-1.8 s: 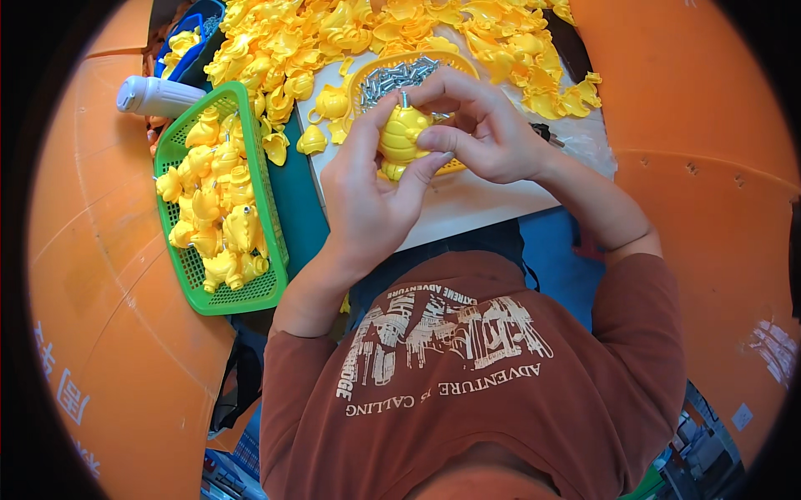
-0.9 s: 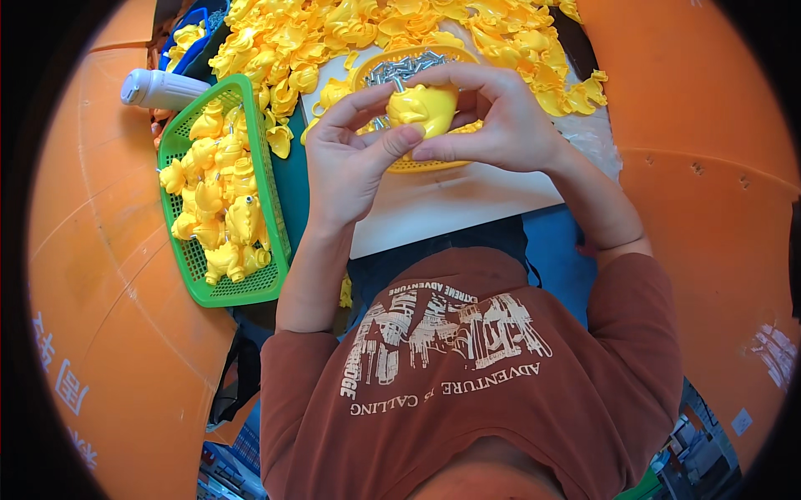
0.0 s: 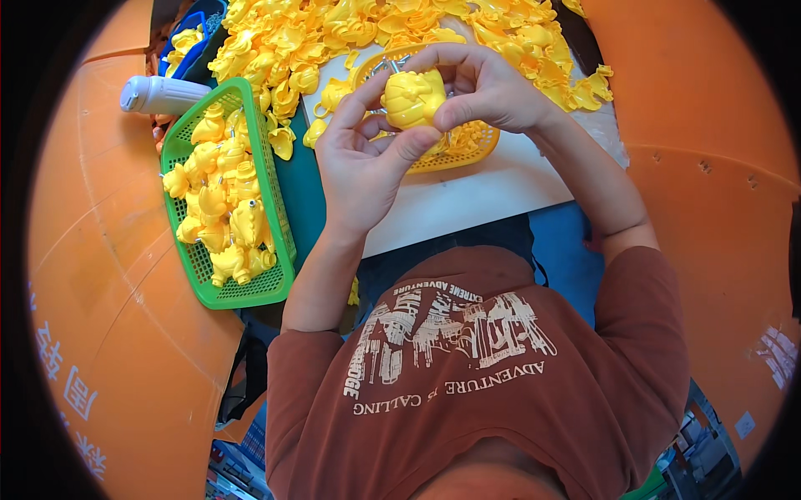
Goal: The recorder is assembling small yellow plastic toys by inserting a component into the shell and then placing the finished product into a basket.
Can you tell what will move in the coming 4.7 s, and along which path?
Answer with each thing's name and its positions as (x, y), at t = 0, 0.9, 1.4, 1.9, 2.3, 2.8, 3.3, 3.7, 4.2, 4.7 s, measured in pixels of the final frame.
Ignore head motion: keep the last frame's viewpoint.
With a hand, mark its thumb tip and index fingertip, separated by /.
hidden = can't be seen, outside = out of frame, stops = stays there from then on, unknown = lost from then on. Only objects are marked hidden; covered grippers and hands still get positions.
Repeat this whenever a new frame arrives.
yellow toy shell half with metal pin: (412, 100) (426, 88) (409, 90) (401, 80) (387, 36) (356, 15) (349, 22) (344, 22) (352, 23) (334, 24)
plain yellow toy shell half: (419, 104) (433, 94) (418, 96) (412, 81) (396, 38) (364, 14) (355, 22) (361, 25) outside outside
left hand: (428, 125)/(392, 74) (451, 132)/(413, 53) (442, 123)/(407, 58) (381, 64)/(406, 51) (367, 13)/(386, 4) outside (325, 4)/outside (351, 5)/outside (319, 13)/(354, 1) (276, 33)/outside
right hand: (433, 132)/(400, 80) (443, 116)/(434, 46) (455, 97)/(433, 42) (418, 120)/(394, 49) (403, 55)/(376, 5) (389, 32)/outside (365, 33)/(339, 1) (373, 41)/(358, 18) outside outside

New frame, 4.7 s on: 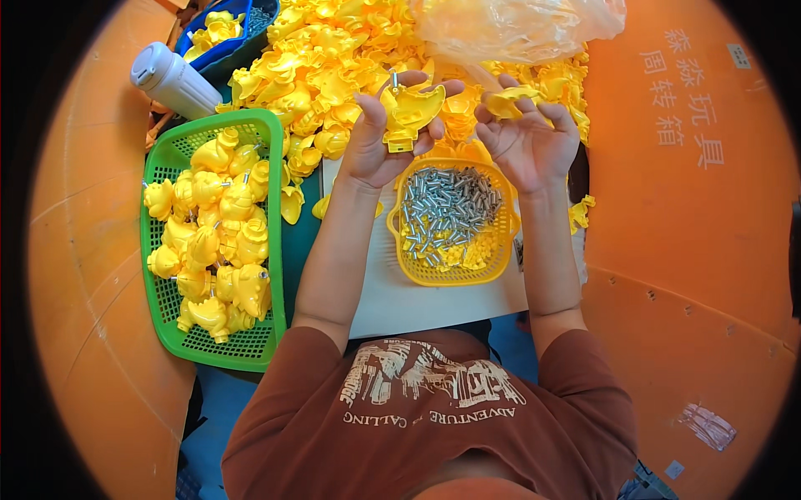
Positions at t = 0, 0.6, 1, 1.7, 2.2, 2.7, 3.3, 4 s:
yellow toy shell half with metal pin: (409, 114) (419, 120) (453, 127) (465, 132) (464, 130) (460, 138) (459, 142) (433, 114)
plain yellow toy shell half: (507, 102) (480, 167) (463, 208) stops
left hand: (350, 93)/(420, 73) (366, 121)/(431, 84) (423, 125)/(451, 95) (436, 132)/(453, 95) (429, 131)/(451, 94) (431, 123)/(464, 105) (435, 130)/(461, 108) (405, 80)/(440, 92)
right hand: (536, 102)/(508, 80) (457, 194)/(460, 191) (479, 139)/(479, 124) (509, 123)/(507, 101) (516, 132)/(517, 113) (492, 137)/(488, 127) (493, 136)/(487, 125) (549, 187)/(554, 181)

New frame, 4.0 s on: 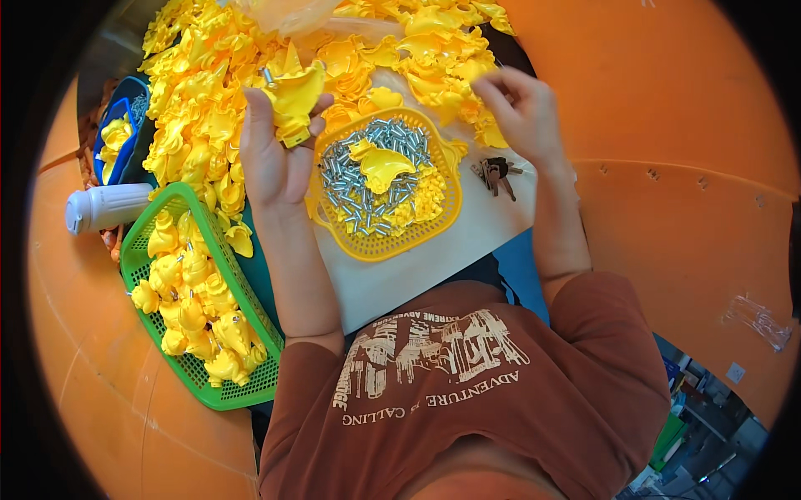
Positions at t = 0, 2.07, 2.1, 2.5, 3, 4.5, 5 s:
yellow toy shell half with metal pin: (294, 100) (336, 103) (338, 101) (327, 110) (333, 113) (332, 107) (324, 99)
nail clipper with bunch of keys: (496, 174) (463, 106) (454, 100) (388, 94) (391, 95) (408, 67) (464, 48)
left hand: (245, 93)/(291, 75) (288, 117)/(312, 77) (292, 120)/(314, 78) (317, 153)/(311, 78) (332, 158)/(317, 81) (324, 151)/(304, 85) (317, 130)/(293, 82)
right hand: (472, 97)/(477, 87) (501, 121)/(483, 68) (484, 116)/(473, 58) (404, 107)/(405, 52) (407, 106)/(405, 54) (401, 134)/(424, 59) (451, 94)/(487, 54)

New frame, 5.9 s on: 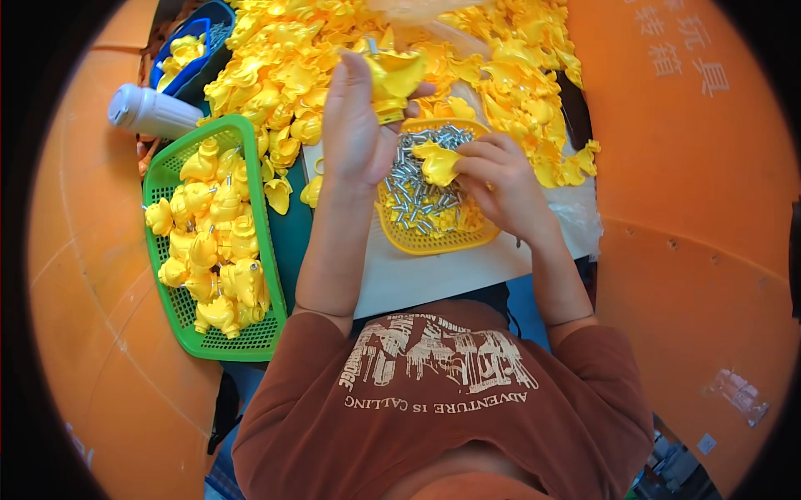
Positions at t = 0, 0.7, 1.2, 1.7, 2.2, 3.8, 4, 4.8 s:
yellow toy shell half with metal pin: (393, 80) (402, 102) (414, 96) (418, 100) (428, 104) (435, 104) (435, 108) hidden
plain yellow toy shell half: (437, 162) (371, 110) (393, 99) (393, 103) (403, 106) (436, 106) (442, 114) hidden
left hand: (343, 53)/(383, 57) (357, 67)/(412, 65) (361, 68)/(405, 57) (373, 77)/(416, 54) (382, 76)/(428, 53) (468, 120)/(409, 57) (466, 123)/(417, 62) (390, 110)/(373, 85)
right hand: (468, 180)/(461, 162) (409, 167)/(416, 99) (422, 150)/(435, 74) (426, 160)/(443, 79) (437, 166)/(454, 83) (460, 73)/(437, 67) (463, 64)/(444, 68) (430, 70)/(434, 53)

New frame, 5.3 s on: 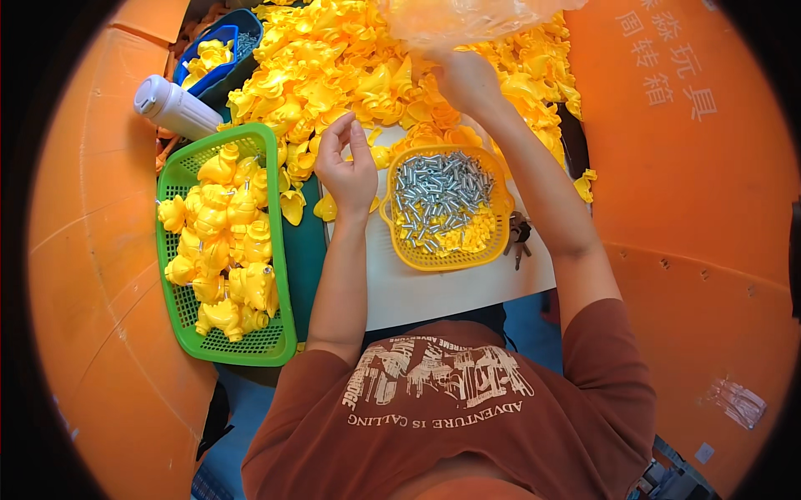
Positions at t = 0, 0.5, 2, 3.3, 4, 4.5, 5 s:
yellow toy shell half with metal pin: hidden hidden (403, 147) (360, 146) (348, 143) (370, 153) (383, 139)
left hand: (356, 124)/(353, 117) (349, 119)/(347, 114) (394, 139)/(396, 131) (357, 139)/(361, 126) (339, 134)/(341, 122) (336, 131)/(362, 119) (341, 136)/(377, 116)
right hand: (426, 74)/(426, 62) (509, 107)/(505, 85) (441, 164)/(438, 151) (428, 105)/(429, 97) (400, 114)/(397, 111) (399, 149)/(396, 146) (392, 158)/(395, 155)

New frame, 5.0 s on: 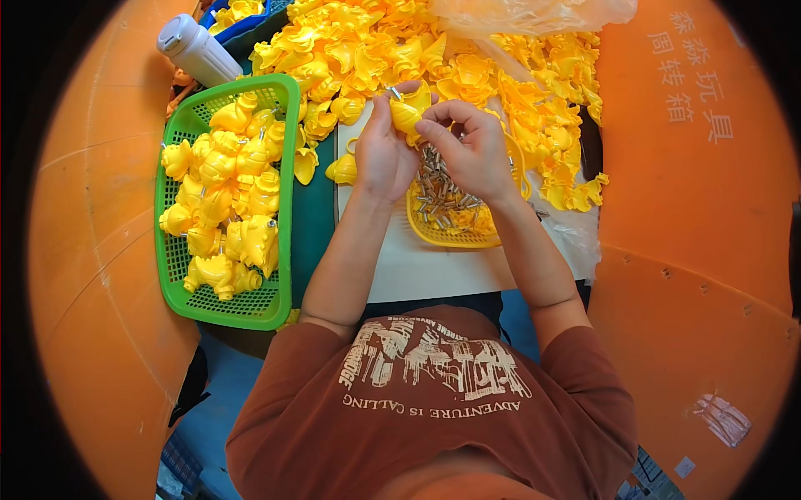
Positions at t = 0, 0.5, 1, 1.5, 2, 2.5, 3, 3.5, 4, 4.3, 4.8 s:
yellow toy shell half with metal pin: (414, 107) (409, 106) (376, 107) (417, 123) (430, 132) (437, 152) (427, 162) (433, 164) (432, 167) (436, 170) (423, 149)
tiny yellow plastic insert: hidden hidden hidden hidden hidden (480, 161) (446, 148) (442, 144) (441, 144) hidden hidden
left hand: (372, 97)/(412, 84) (373, 103)/(414, 86) (337, 93)/(376, 84) (384, 91)/(416, 100) (399, 96)/(433, 114) (406, 117)/(441, 129) (397, 129)/(437, 140) (400, 135)/(438, 141) (401, 141)/(438, 142) (402, 142)/(436, 146) (385, 128)/(420, 128)
right hand: (423, 126)/(426, 124) (419, 128)/(427, 120) (483, 138)/(485, 128) (468, 226)/(474, 223) (465, 212)/(468, 206) (489, 173)/(486, 154) (457, 157)/(460, 146) (453, 151)/(456, 139) (451, 154)/(452, 142) (448, 158)/(447, 145) (462, 52)/(455, 32)

